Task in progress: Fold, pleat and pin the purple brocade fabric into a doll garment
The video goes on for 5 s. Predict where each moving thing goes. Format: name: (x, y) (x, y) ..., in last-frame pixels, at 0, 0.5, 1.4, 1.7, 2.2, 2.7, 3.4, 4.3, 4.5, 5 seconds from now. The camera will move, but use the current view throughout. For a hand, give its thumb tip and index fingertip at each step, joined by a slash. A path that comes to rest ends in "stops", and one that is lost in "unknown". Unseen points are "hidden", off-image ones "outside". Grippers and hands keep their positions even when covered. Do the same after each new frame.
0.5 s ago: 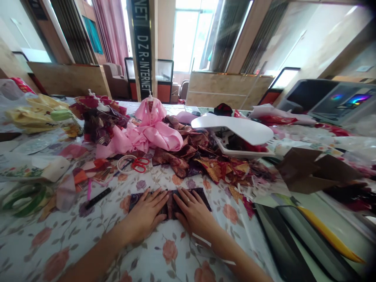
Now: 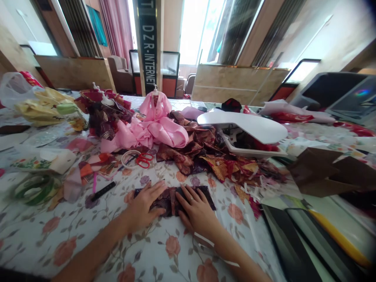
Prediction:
purple brocade fabric: (173, 201) (172, 201) (172, 200) (172, 200) (173, 199) (175, 199) (174, 204) (194, 202) stops
left hand: (164, 206)/(168, 185) (137, 206)/(141, 202) (130, 204)/(131, 203) (135, 210)/(134, 207) (137, 198)/(141, 195) (134, 213)/(137, 214) (139, 184)/(139, 187) (146, 201)/(147, 199) (142, 211)/(143, 212) (139, 206)/(138, 214)
right hand: (180, 212)/(175, 194) (182, 206)/(179, 197) (148, 209)/(144, 209) (143, 210)/(143, 207) (148, 203)/(141, 205) (149, 193)/(153, 199) (153, 185)/(154, 191) (169, 192)/(172, 193) (165, 196)/(170, 200) (166, 197)/(174, 201)

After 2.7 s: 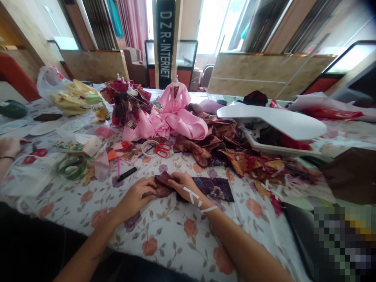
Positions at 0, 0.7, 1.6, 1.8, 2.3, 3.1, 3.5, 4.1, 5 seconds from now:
purple brocade fabric: (194, 188) (194, 192) (213, 192) (212, 191) (212, 192) (211, 191) (202, 190) (200, 193) (200, 193)
left hand: (156, 196)/(158, 197) (160, 171)/(159, 174) (166, 187)/(167, 186) (162, 196)/(163, 196) (159, 191)/(158, 197) (135, 178)/(135, 181) (172, 161)/(170, 158) (191, 176)/(195, 163) (135, 148)/(134, 148)
right hand: (168, 181)/(172, 186) (172, 173)/(173, 179) (188, 181)/(190, 183) (184, 184)/(188, 188) (184, 186)/(192, 190) (185, 186)/(188, 191) (174, 196)/(171, 189) (196, 172)/(194, 174) (197, 181)/(191, 182)

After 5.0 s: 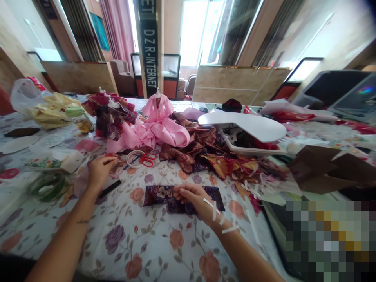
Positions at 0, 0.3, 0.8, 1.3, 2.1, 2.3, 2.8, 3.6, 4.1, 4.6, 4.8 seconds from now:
left hand: (118, 160)/(118, 160) (118, 155)/(120, 155) (183, 188)/(190, 188) (149, 173)/(148, 166) (144, 200)/(145, 202) (152, 206)/(156, 207) (154, 207)/(160, 204) (153, 191)/(154, 181) (153, 180)/(157, 180) (156, 176)/(157, 176) (153, 178)/(156, 174)
right hand: (179, 189)/(174, 190) (181, 189)/(177, 190) (185, 189)/(183, 191) (276, 191)/(278, 195) (271, 190)/(276, 194) (277, 189)/(281, 188) (176, 204)/(167, 201) (169, 214)/(165, 197) (178, 184)/(175, 181) (178, 172)/(177, 171) (169, 177)/(169, 176)

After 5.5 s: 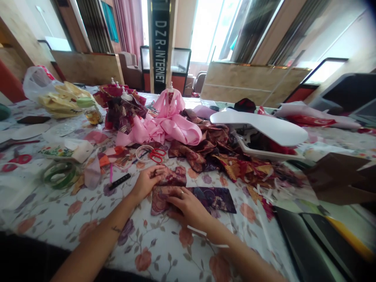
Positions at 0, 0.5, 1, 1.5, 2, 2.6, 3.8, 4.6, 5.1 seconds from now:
white tape strip: hidden hidden (204, 218) (197, 211) (200, 200) (162, 198) (158, 204) (156, 210) (156, 211)
left hand: (165, 176)/(165, 167) (159, 174)/(159, 160) (189, 201)/(194, 198) (194, 205)/(194, 209) (191, 192)/(191, 200) (155, 196)/(155, 200) (151, 211)/(153, 194) (146, 210)/(153, 196) (151, 204)/(154, 197)
right hand: (170, 212)/(164, 203) (169, 206)/(166, 208) (182, 184)/(178, 184) (187, 182)/(187, 185) (192, 184)/(193, 187) (167, 199)/(168, 199) (166, 199)/(164, 208) (165, 203)/(160, 213) (164, 203)/(160, 214)

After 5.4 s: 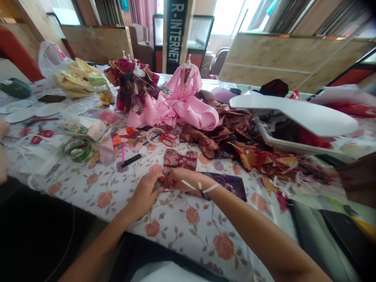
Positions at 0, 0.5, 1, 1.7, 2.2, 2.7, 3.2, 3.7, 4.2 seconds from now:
white tape strip: (167, 190) hidden hidden (164, 190) (164, 190) (170, 187) (168, 186) (166, 184) (167, 183)
left hand: (162, 186)/(165, 179) (163, 187)/(167, 188) (163, 187)/(167, 190) (157, 196)/(167, 192) (158, 191)/(162, 187) (167, 186)/(161, 176) (170, 184)/(166, 172) (163, 180)/(158, 175) (167, 182)/(162, 174)
right hand: (172, 186)/(172, 192) (171, 185)/(172, 189) (174, 186)/(175, 190) (172, 185)/(179, 183) (172, 187)/(178, 183) (177, 182)/(180, 183) (174, 183)/(177, 185) (174, 183)/(171, 184) (171, 183)/(169, 183)

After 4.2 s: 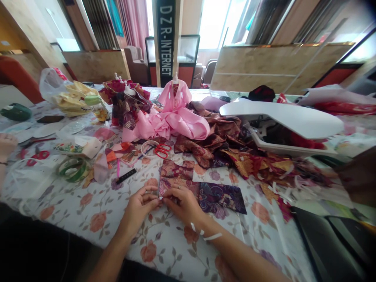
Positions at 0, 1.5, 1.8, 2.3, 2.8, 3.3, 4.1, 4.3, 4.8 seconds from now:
left hand: (161, 198)/(157, 189) (161, 196)/(158, 189) (167, 197)/(162, 189) (166, 201)/(162, 192) (167, 202)/(163, 191) (164, 201)/(158, 187) (165, 201)/(158, 187) stops

